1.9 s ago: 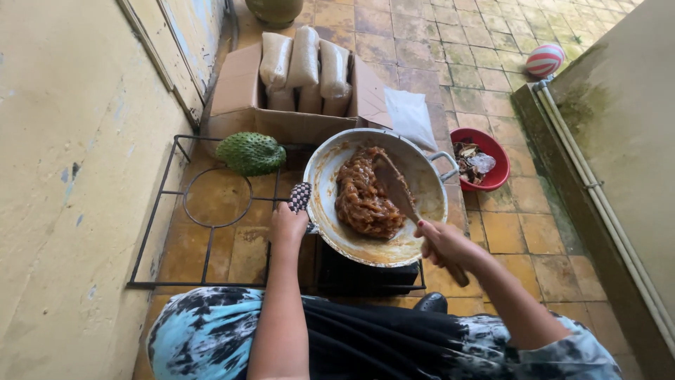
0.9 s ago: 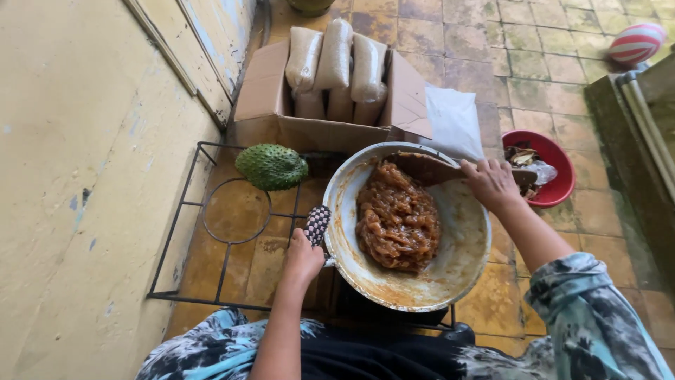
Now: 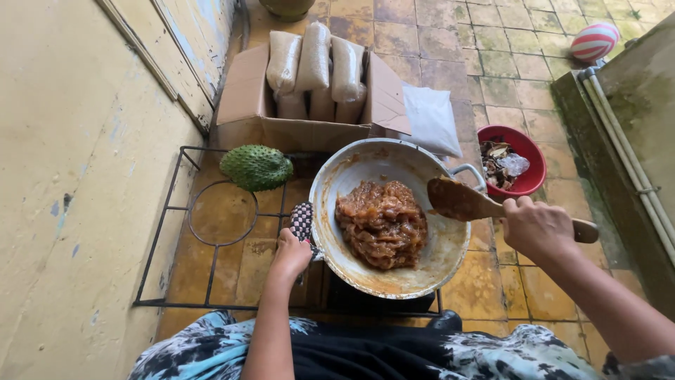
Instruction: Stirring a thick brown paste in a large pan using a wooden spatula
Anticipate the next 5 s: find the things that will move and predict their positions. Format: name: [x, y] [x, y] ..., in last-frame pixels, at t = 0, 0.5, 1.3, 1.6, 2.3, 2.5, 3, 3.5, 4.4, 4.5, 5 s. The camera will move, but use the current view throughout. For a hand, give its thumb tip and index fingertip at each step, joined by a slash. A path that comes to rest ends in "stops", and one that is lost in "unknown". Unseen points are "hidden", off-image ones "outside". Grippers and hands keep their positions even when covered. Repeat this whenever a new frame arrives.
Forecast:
wooden spatula: [496, 210] [411, 191] [480, 199] [474, 237] [378, 223] [408, 225] [450, 222] [461, 248] [393, 256] [376, 243] [420, 234]
thick brown paste: [382, 224] [373, 226] [375, 228] [377, 224] [381, 184] [379, 196] [381, 215] [380, 217] [371, 197] [370, 191] [385, 204]
right hand: [504, 217]/[514, 214] [426, 197]/[424, 194] [493, 212]/[496, 197] [489, 245]/[504, 241] [379, 217]/[372, 233] [414, 221]/[401, 231] [462, 231]/[432, 241] [468, 255]/[471, 266] [383, 270]/[402, 268] [365, 248]/[378, 256] [426, 230]/[411, 237]

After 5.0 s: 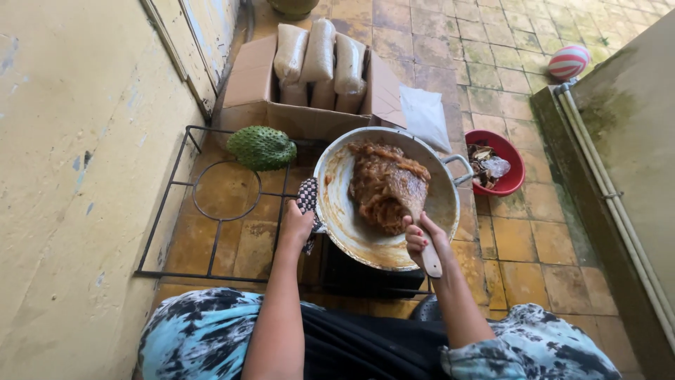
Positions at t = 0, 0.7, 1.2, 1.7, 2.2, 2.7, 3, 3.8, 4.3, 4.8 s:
wooden spatula: [417, 216] [411, 226] [467, 225] [452, 240] [359, 209] [391, 213] [412, 235] [467, 215] [420, 157] [428, 199]
thick brown paste: [386, 187] [384, 189] [382, 193] [381, 194] [382, 184] [379, 191] [378, 197] [382, 196] [376, 200] [380, 210]
right hand: [422, 213]/[408, 219] [413, 222]/[399, 232] [471, 233]/[473, 225] [460, 246]/[468, 246] [355, 218]/[358, 224] [396, 211]/[380, 219] [422, 226]/[402, 241] [466, 228]/[478, 217] [425, 164]/[422, 154] [450, 206]/[438, 198]

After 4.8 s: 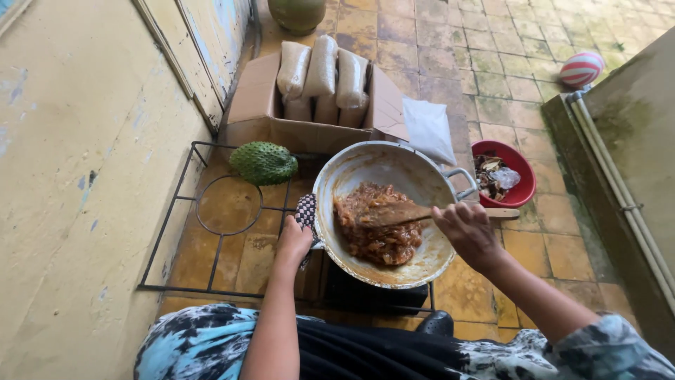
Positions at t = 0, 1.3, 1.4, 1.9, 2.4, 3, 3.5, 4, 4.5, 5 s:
wooden spatula: [427, 213] [409, 199] [416, 206] [419, 218] [471, 222] [376, 243] [424, 235] [420, 219] [476, 234] [442, 260]
thick brown paste: [379, 224] [364, 219] [364, 221] [366, 220] [369, 219] [364, 198] [383, 200] [374, 212] [377, 210] [379, 209]
right hand: [450, 220]/[437, 212] [421, 210]/[422, 207] [438, 218]/[431, 212] [435, 229]/[436, 222] [488, 233]/[489, 224] [375, 249]/[381, 257] [429, 235]/[416, 242] [427, 226]/[409, 235] [480, 247]/[493, 247] [451, 279]/[458, 266]

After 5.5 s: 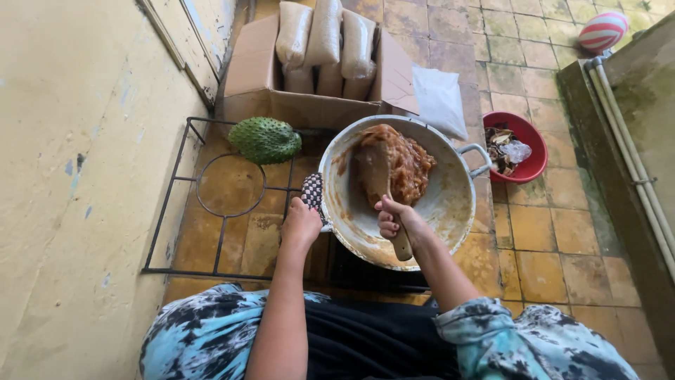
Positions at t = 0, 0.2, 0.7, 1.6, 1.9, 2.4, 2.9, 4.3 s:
wooden spatula: [386, 196] [418, 200] [469, 190] [431, 251] [371, 224] [411, 214] [454, 232] [412, 231]
thick brown paste: [394, 166] [393, 176] [395, 188] [390, 186] [393, 180] [386, 192] stops
right hand: [382, 196]/[379, 206] [423, 199]/[409, 204] [468, 208]/[451, 215] [441, 256]/[449, 260] [370, 234]/[373, 241] [412, 207]/[399, 215] [466, 237]/[478, 244] [419, 229]/[403, 234]

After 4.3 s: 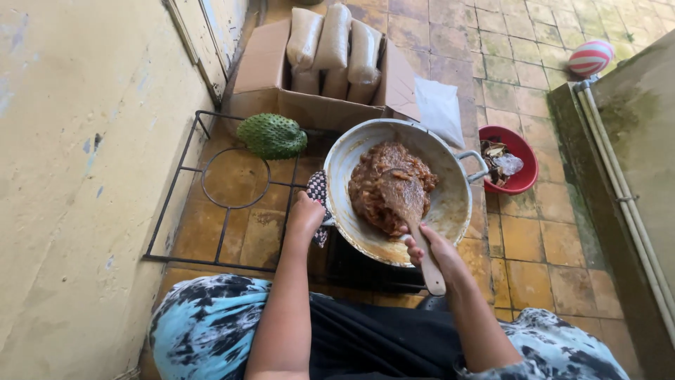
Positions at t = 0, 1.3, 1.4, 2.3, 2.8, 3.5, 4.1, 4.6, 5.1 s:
wooden spatula: [412, 226] [437, 218] [457, 222] [481, 210] [423, 161] [498, 203] [465, 212] [480, 191] [439, 248]
right hand: [419, 224]/[403, 229] [443, 233]/[444, 231] [464, 237]/[464, 225] [478, 219]/[486, 208] [438, 171]/[426, 158] [510, 223]/[504, 200] [463, 219]/[463, 210] [493, 200]/[495, 188] [443, 262]/[451, 256]

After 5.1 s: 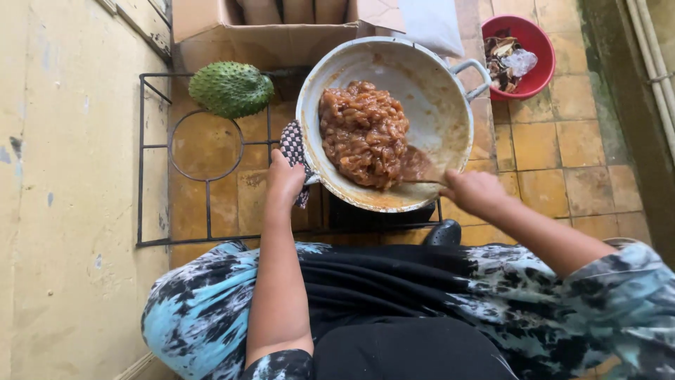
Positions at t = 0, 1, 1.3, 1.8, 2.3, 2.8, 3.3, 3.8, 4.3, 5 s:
wooden spatula: [437, 179] [419, 168] [441, 169] [457, 133] [487, 107] [436, 170] [369, 149] [422, 166] [416, 160] [459, 156]
thick brown paste: [365, 134] [377, 115] [372, 127] [369, 129] [374, 131] [366, 126] [365, 99] [367, 125] [369, 128] [364, 125]
right hand: [442, 194]/[450, 185] [423, 167]/[406, 172] [442, 167]/[421, 176] [453, 151]/[460, 147] [493, 121]/[502, 110] [446, 183]/[450, 173] [367, 136]/[358, 151] [431, 162]/[407, 171] [420, 169]/[419, 179] [467, 167]/[479, 161]

